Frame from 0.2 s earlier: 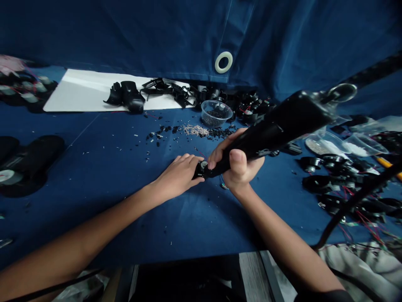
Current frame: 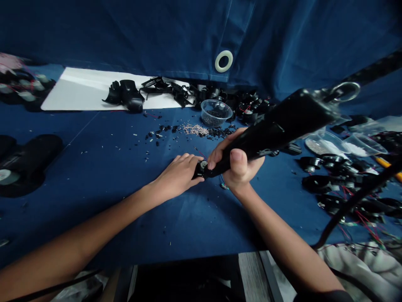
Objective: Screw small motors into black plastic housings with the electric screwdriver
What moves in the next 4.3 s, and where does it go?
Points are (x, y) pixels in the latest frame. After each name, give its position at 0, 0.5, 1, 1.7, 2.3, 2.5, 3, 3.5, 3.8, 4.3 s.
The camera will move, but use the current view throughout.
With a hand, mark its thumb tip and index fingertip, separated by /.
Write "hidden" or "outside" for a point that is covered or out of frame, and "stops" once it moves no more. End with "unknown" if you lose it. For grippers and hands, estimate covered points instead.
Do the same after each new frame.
black corded electric screwdriver: (254, 141) (256, 140) (252, 140) (273, 176) (248, 177) (253, 176) stops
small motor in round black mount with red wires: (202, 169) (202, 168) (201, 168) (202, 170) (195, 166) (193, 166) (193, 166) (194, 162) (195, 163) (197, 166)
left hand: (204, 179)/(203, 166) (204, 179)/(201, 166) (204, 178)/(201, 165) (200, 176)/(201, 176) (192, 164)/(191, 166) (187, 118)/(187, 115) (187, 97)/(186, 99) unknown
right hand: (233, 148)/(231, 139) (232, 147)/(230, 139) (225, 151)/(223, 141) (279, 163)/(277, 167) (255, 170)/(257, 187) (240, 174)/(245, 183) (224, 173)/(220, 173) (186, 179)/(183, 174) (190, 163)/(195, 158) (201, 167)/(194, 161)

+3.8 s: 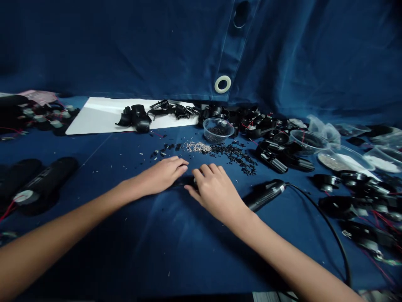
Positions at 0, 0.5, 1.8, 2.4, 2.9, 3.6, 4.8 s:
black corded electric screwdriver: (260, 198) (260, 198) (260, 198) (260, 198) (265, 200) (287, 171) (266, 177)
small motor in round black mount with red wires: (196, 183) (198, 186) (199, 185) (194, 187) (194, 196) stops
oblong black plastic housing: (181, 181) (176, 179) (185, 186) (214, 202) (211, 206) (209, 194) (209, 194)
left hand: (186, 167)/(190, 163) (181, 196)/(184, 180) (188, 195)/(192, 186) (204, 190)/(188, 185) (196, 215)/(208, 187) (206, 173)/(208, 157) (210, 146)/(209, 148)
right hand: (190, 185)/(195, 179) (202, 188)/(194, 181) (194, 200)/(192, 177) (257, 187)/(276, 177) (262, 192)/(273, 186) (294, 166)/(288, 173) (275, 172)/(269, 175)

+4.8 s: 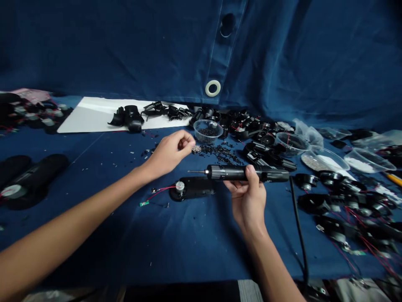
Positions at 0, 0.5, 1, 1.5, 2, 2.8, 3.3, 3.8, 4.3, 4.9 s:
black corded electric screwdriver: (244, 174) (233, 176) (231, 176) (229, 178) (225, 178) (238, 177) (238, 171) (193, 138) (191, 141) (189, 142)
left hand: (193, 144)/(193, 147) (179, 174)/(179, 175) (178, 176)/(178, 180) (182, 180)/(183, 184) (188, 187)/(189, 185) (181, 200)/(187, 179) (181, 200)/(188, 180) (183, 202)/(184, 180) (182, 201)/(185, 176) (183, 201)/(185, 175)
right hand: (250, 169)/(246, 172) (239, 170)/(234, 173) (236, 170)/(233, 174) (232, 169)/(230, 174) (231, 168)/(226, 176) (235, 170)/(238, 174) (229, 166)/(236, 166) (174, 157)/(184, 142) (165, 150)/(175, 140) (167, 147)/(177, 144)

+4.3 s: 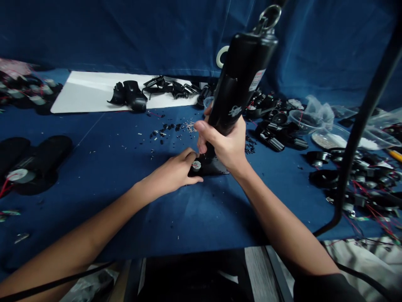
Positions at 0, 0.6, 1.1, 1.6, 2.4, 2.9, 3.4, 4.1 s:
black corded electric screwdriver: (227, 109) (227, 109) (225, 110) (218, 111) (217, 124) (292, 122) (258, 162) (254, 168)
small motor in round black mount with red wires: (196, 167) (196, 167) (196, 167) (197, 167) (197, 168) (189, 171) (178, 166) (181, 165)
oblong black plastic housing: (210, 167) (211, 167) (210, 167) (212, 168) (214, 171) (205, 172) (195, 166) (198, 165)
left hand: (202, 180)/(202, 156) (203, 180)/(202, 155) (203, 180)/(202, 155) (203, 180)/(203, 155) (204, 182)/(208, 157) (198, 184)/(198, 163) (187, 178)/(186, 158) (188, 179)/(190, 157)
right hand: (195, 122)/(200, 112) (201, 117)/(203, 117) (201, 119)/(199, 114) (196, 140)/(196, 123) (202, 167)/(200, 162) (262, 131)/(251, 139) (247, 163)/(246, 181) (247, 174)/(251, 189)

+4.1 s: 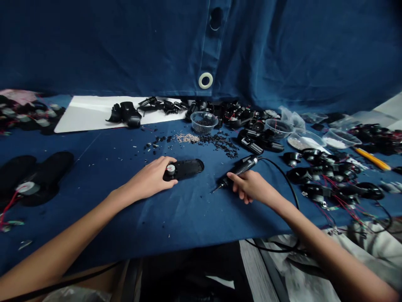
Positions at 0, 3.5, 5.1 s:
left hand: (177, 182)/(178, 163) (138, 172)/(139, 164) (156, 180)/(157, 173)
right hand: (227, 174)/(233, 188) (287, 159)/(298, 158) (310, 177)/(322, 170)

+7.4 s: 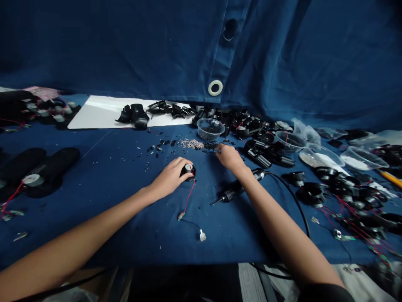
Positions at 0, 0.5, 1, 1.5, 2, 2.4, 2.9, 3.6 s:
left hand: (193, 174)/(194, 167) (189, 174)/(193, 167) (189, 174)/(193, 168) (189, 177)/(194, 167) (187, 178)/(191, 164) (191, 181)/(187, 166) stops
right hand: (218, 154)/(216, 151) (222, 154)/(219, 152) (225, 153)/(222, 154) (214, 149)/(214, 150) (197, 173)/(194, 174) (197, 160)/(195, 163) (186, 175)/(180, 172) (189, 177)/(184, 174)

